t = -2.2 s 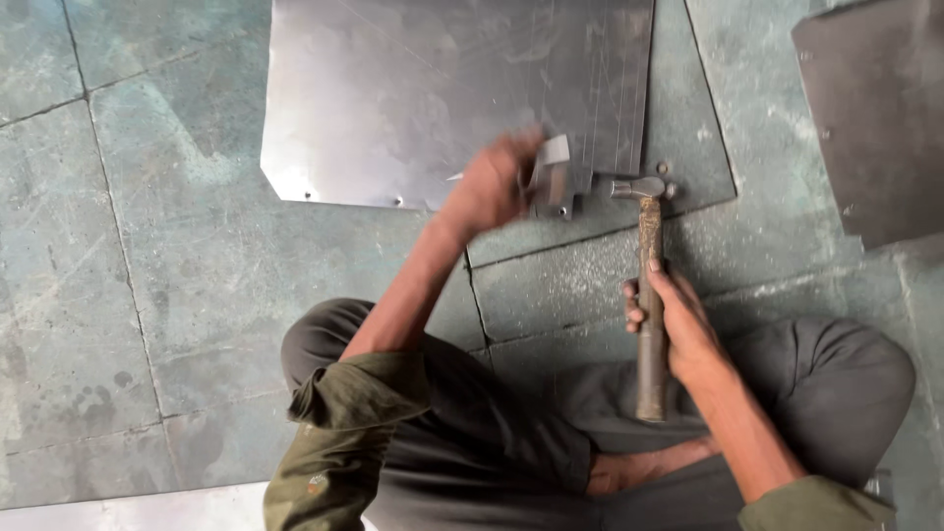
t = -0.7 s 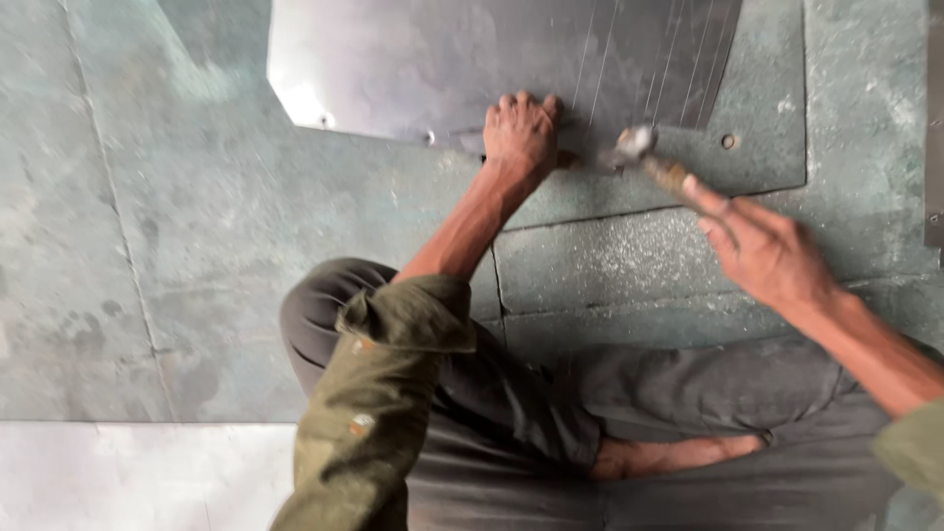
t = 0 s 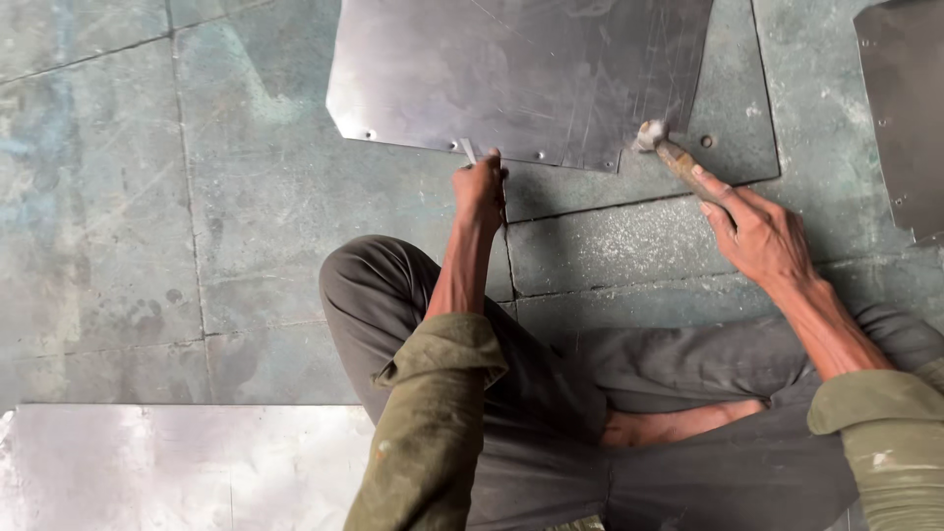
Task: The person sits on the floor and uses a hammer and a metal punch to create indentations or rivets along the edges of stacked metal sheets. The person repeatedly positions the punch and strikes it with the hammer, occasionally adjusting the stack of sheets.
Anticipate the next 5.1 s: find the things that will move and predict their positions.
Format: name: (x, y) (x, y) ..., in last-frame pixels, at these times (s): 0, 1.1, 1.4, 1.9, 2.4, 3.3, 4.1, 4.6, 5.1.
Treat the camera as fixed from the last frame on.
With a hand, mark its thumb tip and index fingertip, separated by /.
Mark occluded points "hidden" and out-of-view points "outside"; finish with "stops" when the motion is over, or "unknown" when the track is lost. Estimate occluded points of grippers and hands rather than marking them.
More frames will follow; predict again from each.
ball-peen hammer with wooden handle: (696, 180) (676, 153) (670, 163) (690, 186) (626, 126) (642, 194) (582, 153) (579, 157) (577, 148)
notched metal sheet with scribed lines: (516, 66) (560, 55) (566, 59) (554, 64) (571, 47) (586, 38) (636, 28) (625, 25) (640, 10)
small steel try square: (472, 153) (584, 204) (588, 209) (462, 172) (482, 138) (405, 116) (475, 129) (477, 125) (469, 118)
thin metal scriber: (503, 218) (511, 199) (514, 207) (424, 171) hidden hidden hidden (432, 199) hidden
left hand: (501, 155)/(497, 169) (576, 191)/(567, 200) (578, 194)/(570, 208) (457, 146)/(470, 161) (501, 140)/(484, 166) (432, 127)/(419, 135) (491, 135)/(462, 133) (488, 138)/(465, 140) (478, 141)/(460, 142)
right hand: (708, 214)/(701, 173) (678, 203)/(676, 154) (680, 199)/(674, 152) (701, 210)/(702, 165) (628, 172)/(630, 124) (658, 220)/(653, 171) (611, 199)/(632, 202) (610, 201)/(630, 200) (600, 213)/(627, 219)

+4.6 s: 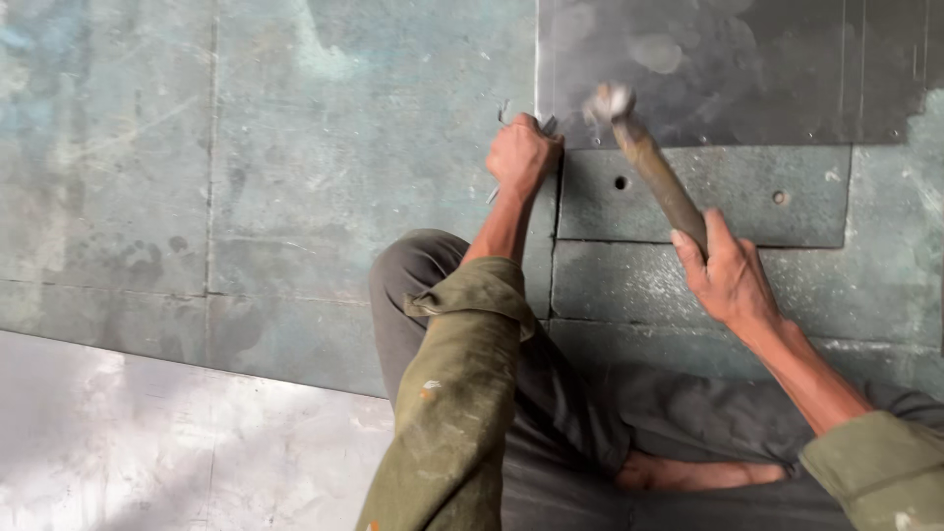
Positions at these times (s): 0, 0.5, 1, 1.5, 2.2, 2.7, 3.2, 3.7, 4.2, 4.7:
ball-peen hammer with wooden handle: (661, 180) (662, 170) (738, 398) (738, 398) (738, 398) (738, 398) (738, 398) (715, 428) (932, 350) outside
notched metal sheet with scribed lines: (730, 59) (744, 48) (748, 35) (693, 53) (608, 126) stops
small steel try square: (546, 128) (539, 120) (594, 84) (839, 376) hidden hidden hidden hidden hidden hidden
short steel chisel punch: hidden hidden outside outside (856, 339) (681, 167) (730, 152) (709, 192) (712, 188) (702, 189)
thin metal scriber: (494, 193) hidden hidden hidden hidden hidden hidden (745, 382) stops
left hand: (555, 143)/(529, 140) (542, 144)/(522, 141) (545, 96)/(531, 121) (549, 196)/(554, 190) (810, 377)/(809, 371) (643, 171)/(645, 178) (714, 181)/(707, 169) (700, 219)/(686, 206) (704, 214)/(689, 205) (701, 213)/(692, 196)
right hand: (681, 229)/(698, 231) (669, 239)/(690, 249) (601, 400)/(592, 384) (795, 398)/(803, 384) unknown

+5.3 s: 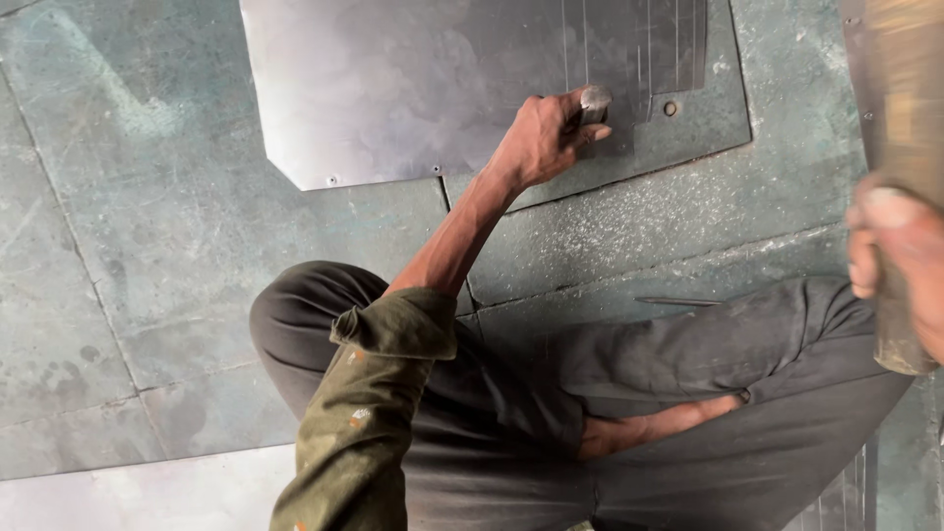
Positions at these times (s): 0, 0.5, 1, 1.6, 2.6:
ball-peen hammer with wooden handle: (907, 148) (776, 171) (775, 197) (781, 279) (774, 232)
short steel chisel punch: (593, 106) (595, 105) (581, 104) (548, 259) (548, 259)
left hand: (606, 129)/(595, 107) (607, 131)/(603, 105) (606, 120)/(593, 110) (583, 131)/(575, 123) (568, 191)/(568, 197)
right hand: (845, 234)/(937, 126) (767, 211)/(790, 117) (761, 236)/(779, 157) (773, 305)/(795, 244) (750, 278)/(765, 220)

